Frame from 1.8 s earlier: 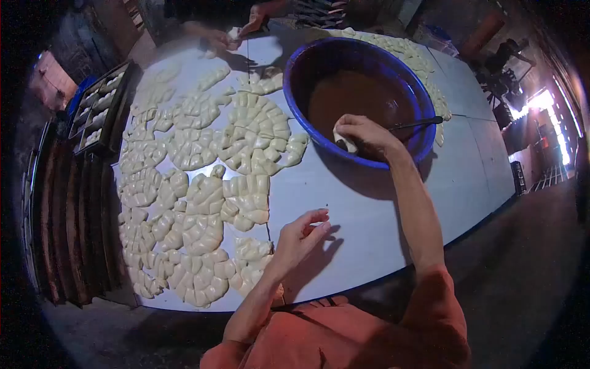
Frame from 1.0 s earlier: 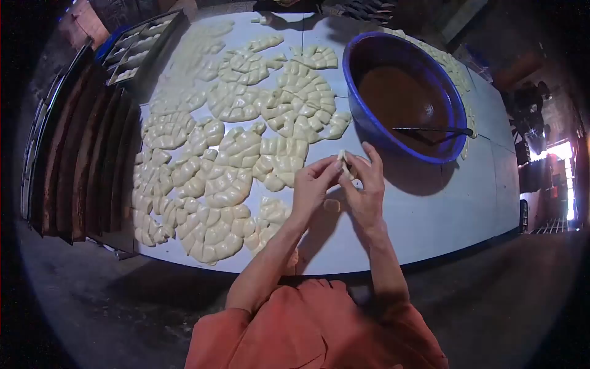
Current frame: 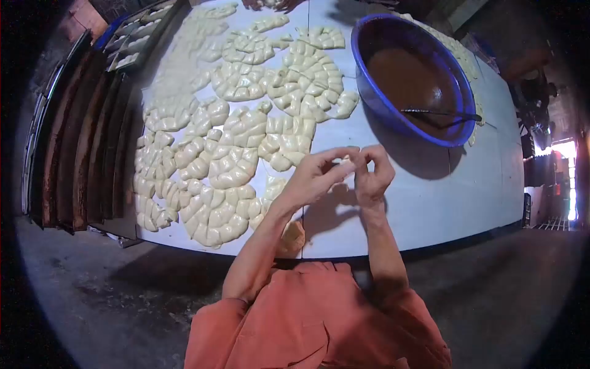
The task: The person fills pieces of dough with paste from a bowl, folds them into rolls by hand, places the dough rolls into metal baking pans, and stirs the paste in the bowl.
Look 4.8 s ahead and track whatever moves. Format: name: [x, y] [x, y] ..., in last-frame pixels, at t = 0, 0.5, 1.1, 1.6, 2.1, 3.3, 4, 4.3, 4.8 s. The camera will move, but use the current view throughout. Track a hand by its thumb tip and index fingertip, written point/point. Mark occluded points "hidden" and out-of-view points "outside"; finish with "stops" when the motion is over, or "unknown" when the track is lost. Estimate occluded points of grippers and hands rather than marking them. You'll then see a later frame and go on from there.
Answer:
small pale dough piece: hidden hidden [291, 232] [312, 238] [315, 240] [337, 216] [421, 113] [398, 115] [406, 121]
left hand: [347, 160]/[353, 150] [324, 151]/[319, 137] [278, 225]/[274, 209] [288, 242]/[290, 218] [303, 244]/[306, 226] [329, 221]/[328, 196] [396, 178]/[385, 145] [370, 172]/[367, 159] [388, 126]/[396, 128]
right hand: [351, 150]/[358, 149] [352, 172]/[352, 163] [294, 239]/[295, 214] [316, 239]/[316, 223] [308, 244]/[311, 232] [337, 214]/[342, 204] [430, 108]/[426, 103] [398, 111]/[400, 111] [416, 100]/[409, 99]

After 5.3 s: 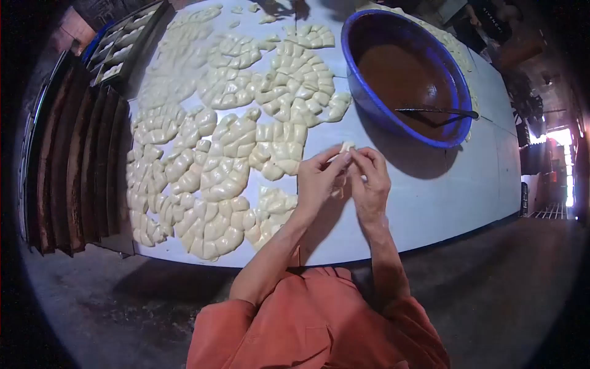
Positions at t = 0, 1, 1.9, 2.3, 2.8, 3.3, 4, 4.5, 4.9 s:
small pale dough piece: [347, 154] [352, 183] [352, 194] stops
small pale dough piece: hidden hidden [281, 248] [281, 248] [281, 248] [289, 250] [306, 248] [331, 229] [332, 226]
left hand: [346, 153]/[347, 146] [349, 176]/[351, 177] [278, 175]/[272, 155] [254, 198]/[250, 190] [259, 212]/[258, 202] [265, 229]/[265, 210] [291, 249]/[295, 230] [297, 257]/[297, 231] [325, 235]/[325, 218]
right hand: [347, 168]/[352, 148] [355, 177]/[362, 170] [353, 198]/[357, 189] [280, 203]/[289, 188] [289, 209]/[299, 193] [293, 256]/[292, 247] [297, 245]/[301, 242] [337, 235]/[333, 214] [334, 222]/[341, 217]

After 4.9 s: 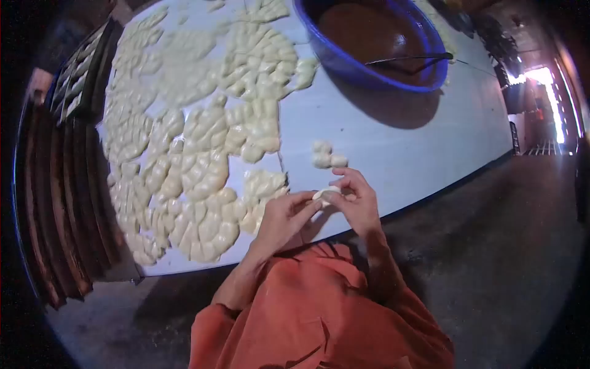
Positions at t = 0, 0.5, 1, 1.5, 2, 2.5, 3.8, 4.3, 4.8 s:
small pale dough piece: [326, 196] [380, 145] [374, 76] [377, 82] [329, 127] [327, 152] [337, 152] [339, 167] [339, 168]
small pale dough piece: hidden hidden hidden hidden hidden hidden hidden [274, 228] [285, 220]
left hand: [320, 206]/[316, 189] [401, 157]/[377, 111] [347, 146]/[343, 133] [365, 92]/[372, 89] [325, 129]/[324, 122] [324, 133]/[325, 133] [318, 161]/[328, 143] [261, 183]/[250, 157] [266, 228]/[265, 213]
right hand: [327, 191]/[333, 184] [406, 120]/[397, 117] [371, 69]/[369, 71] [389, 49]/[382, 51] [333, 139]/[332, 124] [331, 156]/[326, 137] [339, 167]/[339, 142] [331, 194]/[341, 165] [296, 220]/[297, 214]

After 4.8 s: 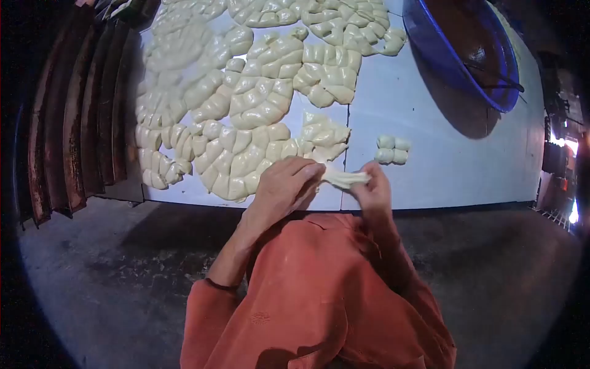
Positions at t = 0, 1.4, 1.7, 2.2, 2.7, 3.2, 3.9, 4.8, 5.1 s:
small pale dough piece: [347, 178] [407, 182] [383, 182] [454, 168] [498, 71] [490, 65] [429, 101] [433, 134] [432, 145]
left hand: [316, 181]/[322, 164] [333, 189]/[347, 162] [360, 190]/[358, 157] [450, 174]/[426, 108] [415, 137]/[411, 117] [416, 121]/[413, 110] [420, 103]/[416, 94] [421, 131]/[425, 122] [434, 140]/[430, 139]
right hand: [346, 183]/[348, 177] [407, 179]/[398, 163] [371, 168]/[365, 157] [430, 159]/[426, 151] [493, 59]/[488, 59] [483, 45]/[479, 49] [423, 115]/[430, 98] [434, 126]/[448, 121] [448, 136]/[441, 126]

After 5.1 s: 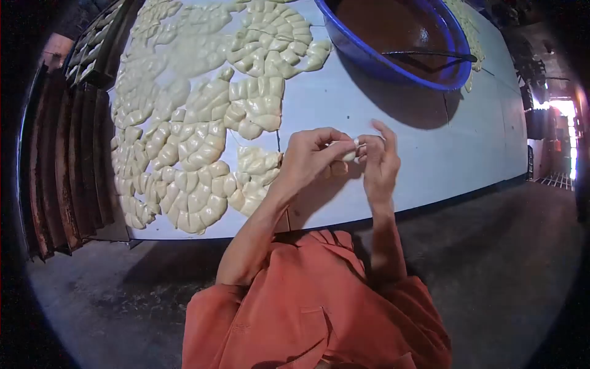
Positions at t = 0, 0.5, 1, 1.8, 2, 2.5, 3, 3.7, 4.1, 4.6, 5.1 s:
small pale dough piece: [349, 151] [355, 166] stops
small pale dough piece: hidden hidden [246, 204] [272, 211] [262, 205] [277, 205] [300, 236] [335, 168] [403, 89] [390, 55] [385, 37]
left hand: [353, 145]/[353, 144] [285, 138]/[283, 122] [211, 172]/[212, 163] [242, 208]/[244, 198] [243, 208]/[242, 198] [268, 205]/[266, 185] [268, 211]/[269, 196] [332, 176]/[317, 133] [386, 138]/[371, 105] [361, 130]/[359, 119] [364, 79]/[366, 77]
right hand: [368, 137]/[365, 128] [364, 165]/[362, 158] [361, 160]/[363, 148] [281, 207]/[283, 199] [266, 212]/[271, 200] [274, 205]/[275, 194] [309, 231]/[302, 222] [335, 174]/[342, 158] [418, 73]/[411, 71] [383, 46]/[383, 53] [382, 11]/[375, 16]

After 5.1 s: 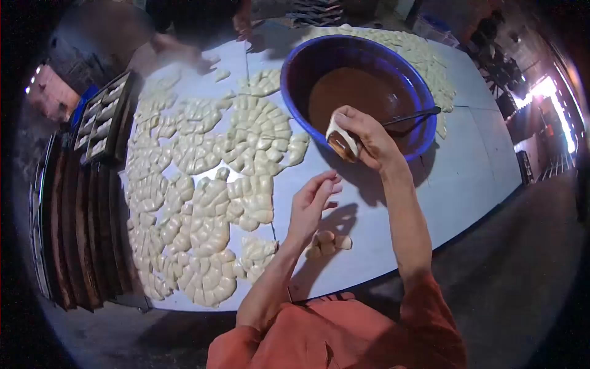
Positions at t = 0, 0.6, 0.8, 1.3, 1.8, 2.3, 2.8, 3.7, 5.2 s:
small pale dough piece: [342, 138] [317, 200] [320, 204] [322, 213] [332, 233] [337, 239] [337, 238] stops
small pale dough piece: hidden hidden hidden [258, 275] [258, 275] [258, 275] [258, 275] [258, 275] [288, 276]
left hand: [330, 179]/[335, 172] [313, 202]/[313, 193] [313, 203]/[314, 194] [314, 214]/[317, 205] [329, 222]/[330, 219] [324, 247]/[328, 227] [257, 252]/[251, 239] [245, 280]/[246, 268] [280, 282]/[280, 260]
right hand: [337, 113]/[332, 118] [319, 214]/[319, 197] [320, 213]/[319, 200] [319, 217]/[323, 207] [337, 239]/[335, 227] [342, 248]/[336, 233] [306, 248]/[307, 235] [266, 283]/[267, 271] [293, 270]/[293, 265]

